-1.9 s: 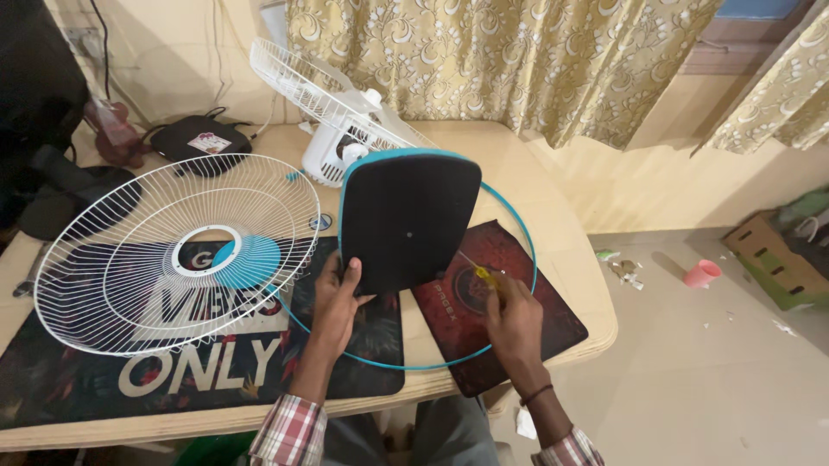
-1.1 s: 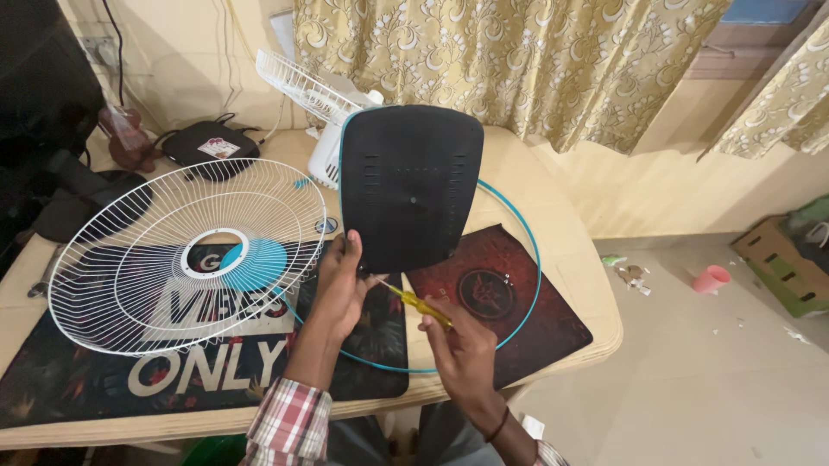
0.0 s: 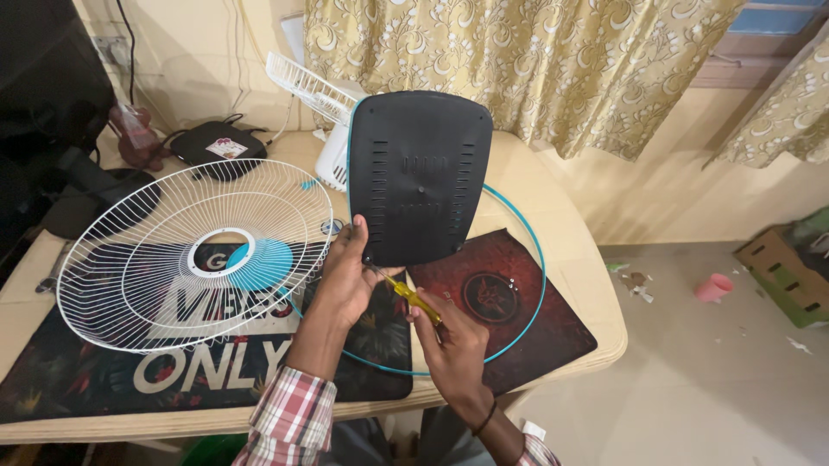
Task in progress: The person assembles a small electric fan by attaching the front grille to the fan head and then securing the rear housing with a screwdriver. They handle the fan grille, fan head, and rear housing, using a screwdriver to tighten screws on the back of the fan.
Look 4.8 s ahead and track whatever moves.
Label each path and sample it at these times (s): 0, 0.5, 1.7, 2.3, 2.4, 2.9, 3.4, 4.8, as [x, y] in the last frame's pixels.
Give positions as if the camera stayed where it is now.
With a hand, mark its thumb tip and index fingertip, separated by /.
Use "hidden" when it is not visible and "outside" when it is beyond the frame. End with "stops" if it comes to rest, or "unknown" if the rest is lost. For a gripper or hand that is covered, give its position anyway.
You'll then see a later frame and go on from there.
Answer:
yellow-handled screwdriver: [409, 295] [409, 294] [412, 283] [404, 291] [404, 291] [393, 289] [394, 288] [402, 286]
right hand: [415, 309]/[419, 290] [415, 308]/[419, 288] [422, 291]/[427, 279] [407, 311]/[416, 290] [406, 310]/[414, 291] [398, 314]/[402, 290] [410, 325]/[401, 303] [409, 303]/[412, 288]

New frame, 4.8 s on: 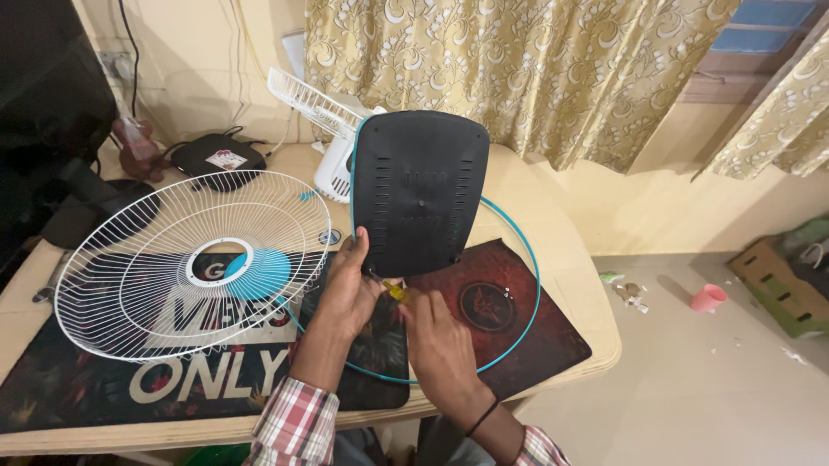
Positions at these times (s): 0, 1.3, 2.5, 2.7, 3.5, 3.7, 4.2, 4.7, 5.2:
left hand: [361, 227]/[379, 223] [357, 229]/[377, 223] [355, 237]/[375, 222] [352, 250]/[371, 228] [355, 250]/[366, 242] stops
right hand: [405, 310]/[408, 296] [410, 295]/[414, 289] [401, 323]/[406, 297] [405, 318]/[417, 314] [408, 331]/[397, 307] [414, 326]/[399, 300] [412, 315]/[411, 289] [413, 305]/[404, 280] [409, 314]/[417, 297]

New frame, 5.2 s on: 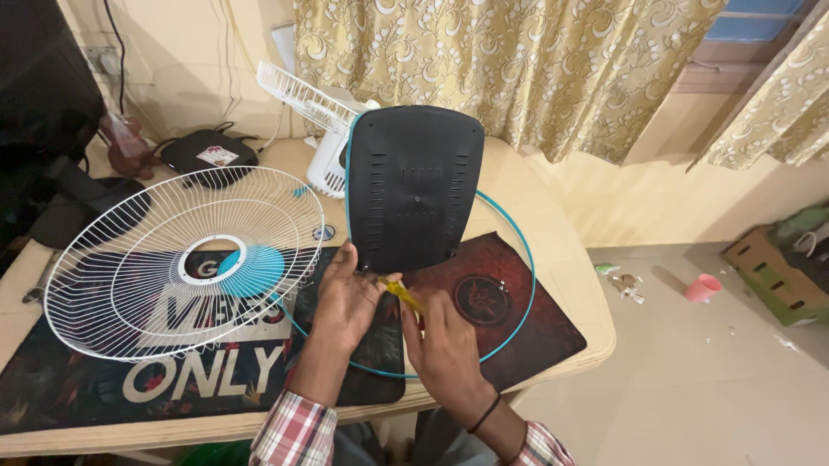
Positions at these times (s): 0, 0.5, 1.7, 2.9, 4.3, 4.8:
yellow-handled screwdriver: [400, 293] [391, 300] [419, 310] [412, 287] [405, 290] [388, 297]
left hand: [350, 247]/[359, 239] [348, 245]/[359, 236] [346, 258]/[348, 223] [362, 267]/[351, 227] [357, 266]/[350, 227] [345, 255]/[353, 223]
right hand: [405, 311]/[413, 293] [400, 329]/[395, 312] [450, 310]/[443, 305] [435, 306]/[433, 287] [421, 304]/[425, 288] [408, 336]/[397, 307]

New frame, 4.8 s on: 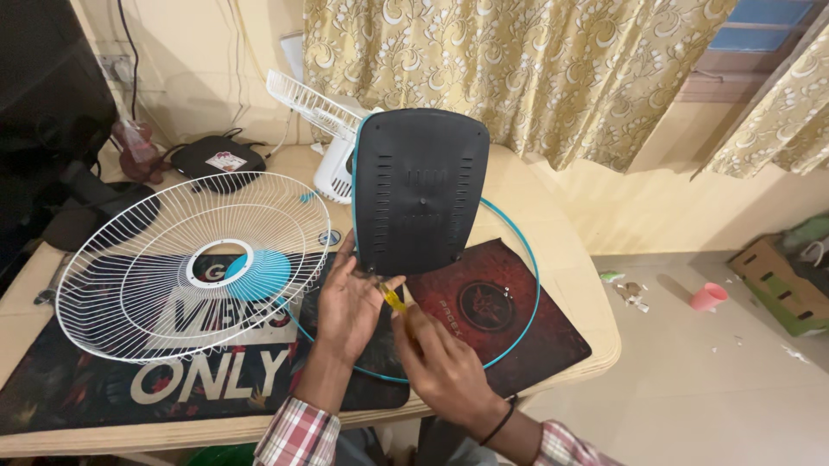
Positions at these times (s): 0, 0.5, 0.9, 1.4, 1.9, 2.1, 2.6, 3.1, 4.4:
yellow-handled screwdriver: [394, 300] [402, 302] [423, 289] [415, 291] [414, 292] [414, 292] [411, 290] [400, 292] [412, 292]
left hand: [351, 259]/[359, 228] [355, 259]/[358, 228] [356, 257]/[359, 225] [363, 255]/[370, 237] [363, 255]/[370, 237] [365, 256]/[371, 237] [364, 256]/[370, 236] [369, 268]/[366, 234] [369, 266]/[367, 233]
right hand: [414, 339]/[403, 310] [426, 334]/[415, 317] [449, 303]/[445, 291] [438, 307]/[436, 295] [436, 306]/[435, 296] [436, 306]/[436, 294] [426, 308]/[429, 295] [418, 322]/[409, 310] [433, 309]/[433, 299]

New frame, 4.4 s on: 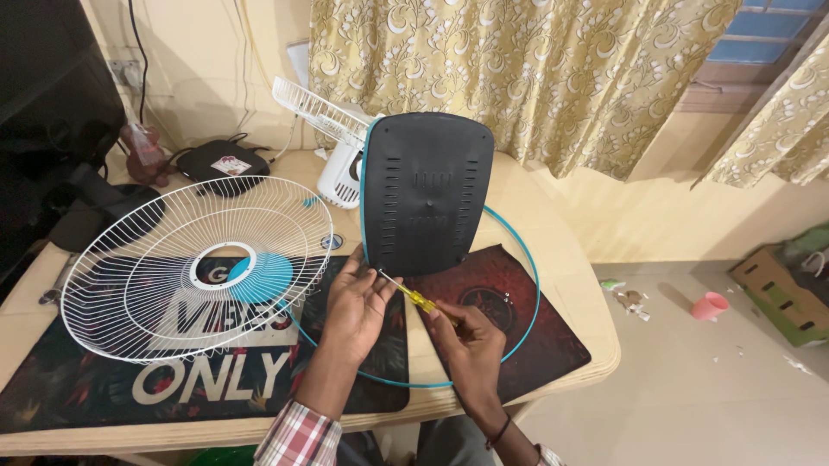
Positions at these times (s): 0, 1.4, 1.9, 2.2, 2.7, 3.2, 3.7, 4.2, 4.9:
yellow-handled screwdriver: [416, 298] [407, 302] [433, 290] [420, 300] [420, 300] [420, 300] [420, 299] [419, 296] [407, 299]
right hand: [437, 315]/[436, 306] [426, 335]/[412, 321] [454, 303]/[452, 297] [444, 312]/[438, 312] [444, 310]/[438, 313] [443, 310]/[436, 311] [441, 310]/[437, 310] [435, 309]/[440, 302] [430, 336]/[420, 327]

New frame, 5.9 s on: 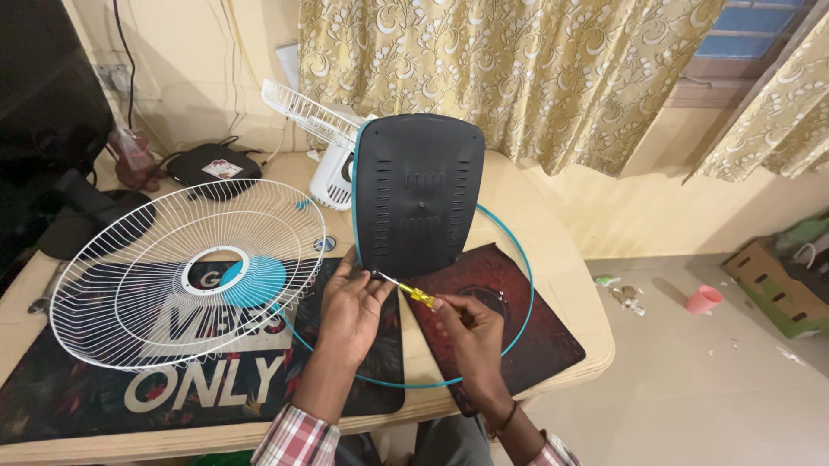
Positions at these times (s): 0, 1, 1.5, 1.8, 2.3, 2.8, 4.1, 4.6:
yellow-handled screwdriver: [417, 294] [414, 293] [397, 301] [399, 305] [486, 280] [493, 308] [462, 304] [462, 304]
right hand: [439, 303]/[435, 299] [432, 299]/[430, 292] [414, 339]/[402, 319] [421, 342]/[408, 330] [497, 298]/[505, 293] [503, 317]/[509, 314] [443, 289]/[443, 281] [375, 285]/[381, 269]

